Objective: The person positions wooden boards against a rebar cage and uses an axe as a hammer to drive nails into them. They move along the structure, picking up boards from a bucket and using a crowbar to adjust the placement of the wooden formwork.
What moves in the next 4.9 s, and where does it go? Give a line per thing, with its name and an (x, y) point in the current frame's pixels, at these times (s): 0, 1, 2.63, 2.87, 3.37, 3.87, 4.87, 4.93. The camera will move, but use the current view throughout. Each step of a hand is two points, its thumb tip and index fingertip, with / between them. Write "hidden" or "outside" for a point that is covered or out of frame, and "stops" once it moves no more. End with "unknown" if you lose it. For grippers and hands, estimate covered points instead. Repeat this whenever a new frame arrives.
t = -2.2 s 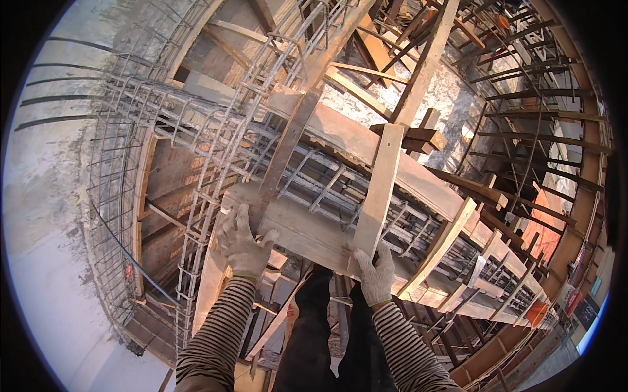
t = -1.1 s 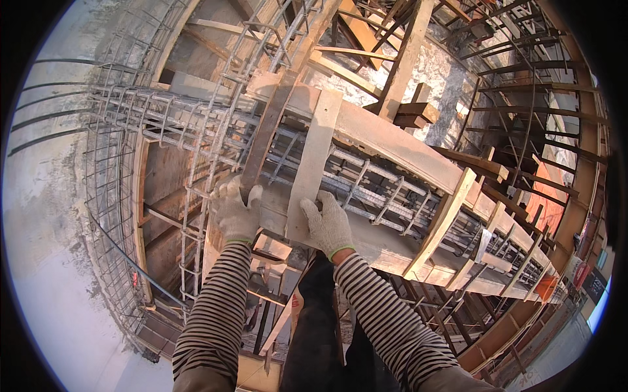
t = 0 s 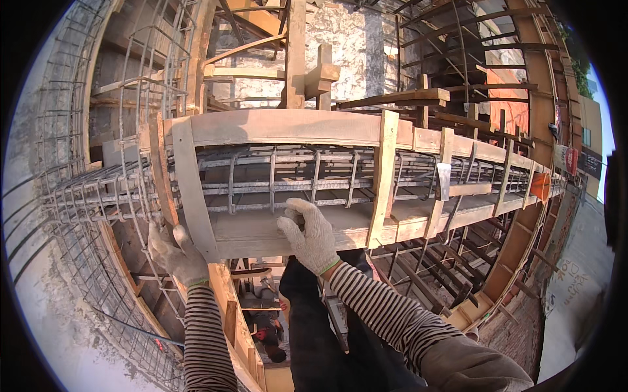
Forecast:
long reddish-brown wooden slat: (161, 174) hidden hidden hidden hidden (177, 205) stops
axe with wooden handle: (464, 189) (464, 189) (464, 191) (459, 195) (449, 236) (430, 226) (403, 243) (403, 241)
left hand: (186, 224)/(157, 220) (317, 86)/(290, 84) (316, 94)/(287, 103) (324, 92)/(293, 98) (349, 94)/(336, 94) (360, 91)/(333, 86) (381, 95)/(340, 93) (384, 97)/(340, 94)
right hand: (285, 222)/(295, 204) (386, 212)/(387, 214) (456, 207)/(467, 186) (462, 200)/(464, 185) (432, 244)/(431, 237) (414, 231)/(416, 221) (373, 250)/(393, 241) (370, 249)/(392, 241)

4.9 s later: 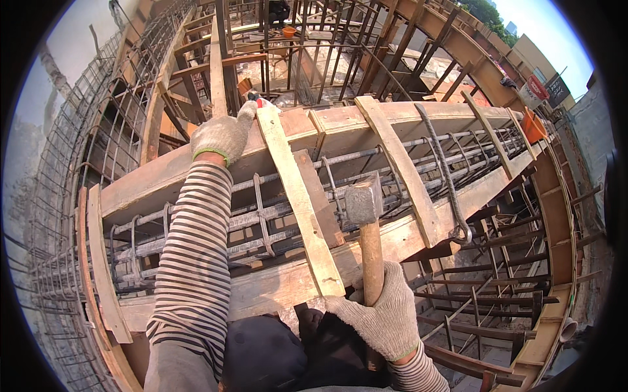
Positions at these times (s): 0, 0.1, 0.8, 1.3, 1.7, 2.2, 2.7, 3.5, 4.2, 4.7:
axe with wooden handle: (372, 260) (371, 256) (395, 265) (408, 279) (395, 348) (365, 341) (391, 329) (409, 323) (557, 364) (494, 343)
left hand: (250, 104)/(228, 134) (252, 103)/(228, 135) (256, 106)/(228, 134) (264, 110)/(232, 138) (269, 114)/(234, 140) (268, 114)/(233, 141) (267, 115)/(234, 139) (275, 114)/(242, 130) (269, 117)/(238, 127) (274, 114)/(244, 133)
right hand: (330, 298)/(370, 275) (325, 298)/(368, 275) (362, 292)/(380, 285) (391, 312)/(402, 282) (383, 367)/(396, 333) (356, 363)/(372, 331) (383, 359)/(392, 329) (389, 357)/(415, 318) (478, 382)/(490, 324) (427, 371)/(432, 328)

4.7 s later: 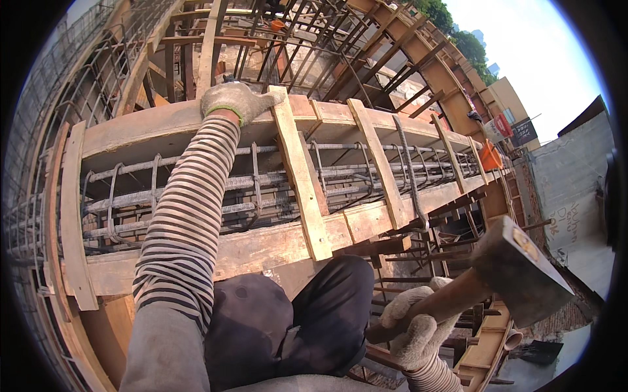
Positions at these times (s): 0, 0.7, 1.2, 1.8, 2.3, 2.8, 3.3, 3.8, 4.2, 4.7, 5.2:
axe with wooden handle: (461, 292) (433, 201) (420, 150) (420, 160) stops
short brown wooden board: (314, 176) (314, 176) (314, 176) (299, 162) (306, 175) stops
left hand: (279, 97)/(242, 109) (269, 97)/(232, 109) (269, 95)/(236, 109) (261, 89)/(229, 108) (245, 100)/(236, 93) (249, 102)/(243, 91) (247, 102)/(242, 93) (264, 88)/(219, 114) (267, 90)/(223, 115) (266, 91)/(229, 114) (261, 101)/(225, 109)
right hand: (415, 311)/(408, 283) (417, 206)/(425, 206) (415, 148)/(426, 149) (290, 187)/(313, 178) (299, 173)/(311, 184) (308, 167)/(312, 183) (311, 168)/(310, 183) (308, 175)/(308, 178) (305, 170)/(313, 177) (307, 166)/(310, 180) (306, 168)/(313, 185)

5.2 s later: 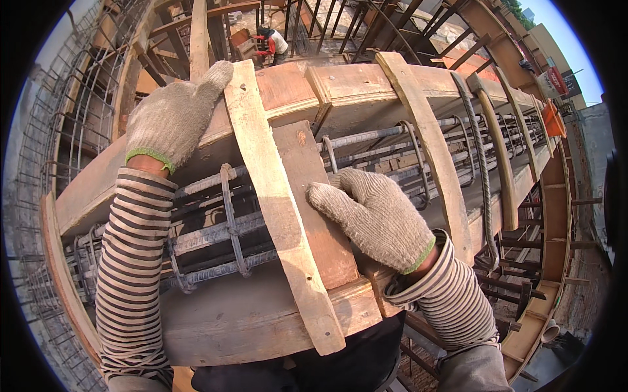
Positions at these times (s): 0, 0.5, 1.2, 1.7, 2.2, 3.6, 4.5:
short brown wooden board: (316, 206) (320, 202) (347, 190) (356, 151) (366, 161) (113, 51) (57, 314)
left hand: (228, 87)/(195, 107) (225, 84)/(200, 100) (239, 73)/(216, 107) (253, 63)/(230, 92) (251, 68)/(234, 90) (72, 73)/(95, 69) (62, 318)/(49, 309)
right hand: (317, 191)/(337, 206) (318, 193)/(336, 204) (332, 187)/(349, 187) (357, 164)/(354, 159) (339, 195)/(350, 177) (224, 50)/(241, 63) (229, 70)/(257, 70)

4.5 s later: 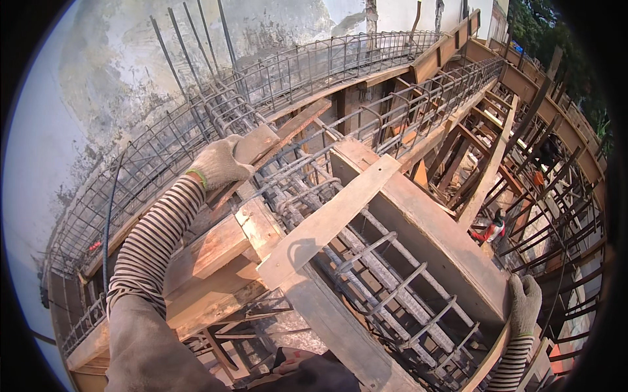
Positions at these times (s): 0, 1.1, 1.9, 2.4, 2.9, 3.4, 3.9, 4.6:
short brown wooden board: (243, 157) (315, 164) (369, 213) (344, 205) (341, 209) (339, 212) (334, 220) (338, 219)
left hand: (252, 172)/(243, 143) (346, 166)/(324, 156) (394, 216)/(371, 206) (358, 221)/(337, 195) (357, 221)/(340, 193) (350, 225)/(336, 196) (345, 235)/(326, 208) (351, 234)/(332, 208)
right hand: (516, 278)/(521, 294) (520, 278)/(519, 292) (521, 279)/(521, 292) (521, 279)/(521, 293) (519, 281)/(520, 292) (514, 285)/(516, 295) (511, 289)/(512, 298) (513, 290)/(512, 301)

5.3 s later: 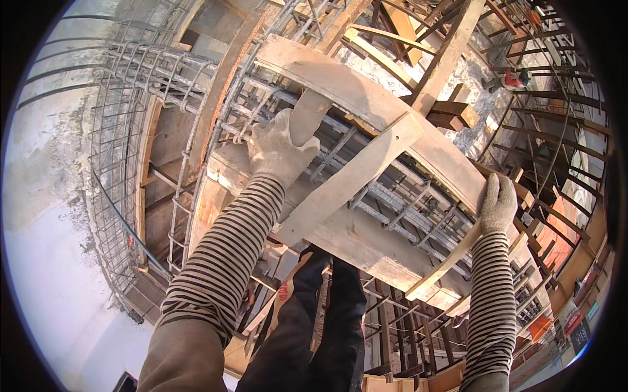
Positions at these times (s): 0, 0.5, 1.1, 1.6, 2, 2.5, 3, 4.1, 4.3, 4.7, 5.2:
pale flat wooden slat: (351, 177) (351, 177) (351, 177) (351, 177) (351, 177) (351, 177) (351, 177) (345, 140) (356, 167) (313, 152) (332, 170)
short brown wooden board: (301, 125) (298, 127) (313, 132) (321, 130) (313, 134) (324, 130) (312, 136) (305, 144) stops
left hand: (312, 141)/(281, 111) (310, 141)/(282, 110) (318, 144)/(294, 110) (309, 105)/(297, 110) (264, 119)/(260, 121) (291, 101)/(273, 107) (285, 103)/(283, 126) (331, 215)/(302, 173) (324, 221)/(309, 178) (315, 211)/(295, 177) (256, 212)/(229, 202)
right hand: (494, 172)/(494, 176) (494, 172)/(494, 177) (494, 172)/(493, 177) (497, 172)/(496, 173) (496, 173)/(495, 176) (496, 178)/(496, 182) (492, 176)/(491, 180) (330, 170)/(335, 163) (377, 229)/(391, 213) (478, 292)/(488, 295) (512, 293)/(505, 294)

